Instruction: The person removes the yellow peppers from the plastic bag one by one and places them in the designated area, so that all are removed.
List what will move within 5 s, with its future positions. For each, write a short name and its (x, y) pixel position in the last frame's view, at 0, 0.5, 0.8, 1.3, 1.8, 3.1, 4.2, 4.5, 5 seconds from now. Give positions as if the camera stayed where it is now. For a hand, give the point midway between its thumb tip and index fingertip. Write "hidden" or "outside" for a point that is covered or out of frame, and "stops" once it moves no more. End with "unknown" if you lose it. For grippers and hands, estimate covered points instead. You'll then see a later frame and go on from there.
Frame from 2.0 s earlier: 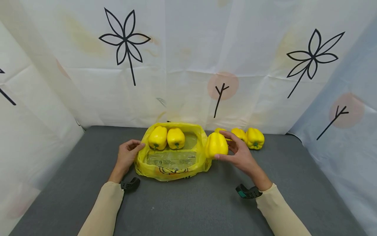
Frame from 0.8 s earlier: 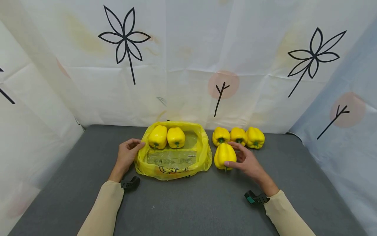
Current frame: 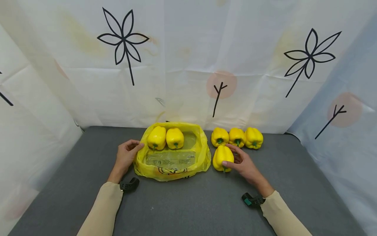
right hand: (224, 153) (224, 153) (224, 153) (224, 152) (225, 152) (229, 148) (228, 134) (222, 132) (211, 129)

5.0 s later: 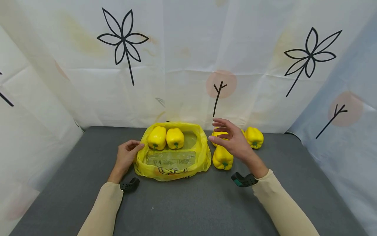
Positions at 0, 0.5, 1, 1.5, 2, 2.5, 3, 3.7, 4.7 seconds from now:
right hand: (211, 129) (199, 125) (188, 123) (181, 124) (176, 128) unknown

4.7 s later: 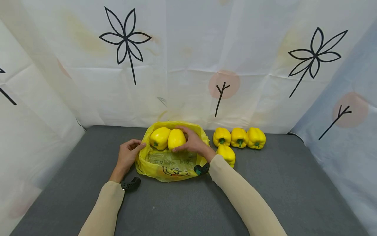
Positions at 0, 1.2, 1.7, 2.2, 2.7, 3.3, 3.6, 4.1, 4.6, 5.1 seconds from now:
yellow bell pepper: (177, 140) (178, 139) (180, 138) (186, 140) (195, 144) (206, 146) (215, 146) (227, 144) (239, 143) (246, 144)
right hand: (173, 138) (176, 138) (177, 137) (183, 140) (192, 143) (203, 146) (212, 146) (226, 144) (238, 142) (245, 142)

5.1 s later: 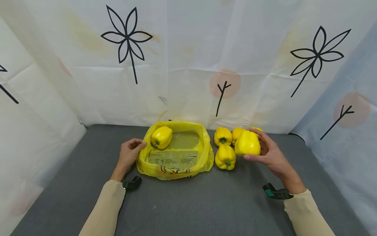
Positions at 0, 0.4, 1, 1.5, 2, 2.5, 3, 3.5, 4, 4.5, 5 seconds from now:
yellow bell pepper: (247, 144) (250, 145) (250, 151) (248, 154) stops
right hand: (247, 142) (250, 144) (250, 148) (248, 152) (246, 153) (246, 153) (246, 153) (245, 153) (246, 152) (247, 152) (253, 150)

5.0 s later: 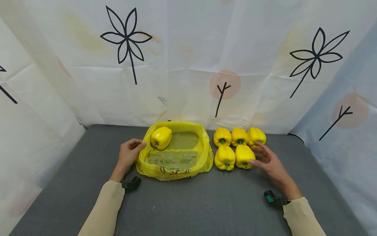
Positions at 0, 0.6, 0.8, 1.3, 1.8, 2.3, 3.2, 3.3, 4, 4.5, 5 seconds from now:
right hand: (253, 151) (257, 146) (256, 143) (248, 138) (238, 136) (225, 132) (204, 125) (203, 124) (189, 124) (183, 122) (176, 125)

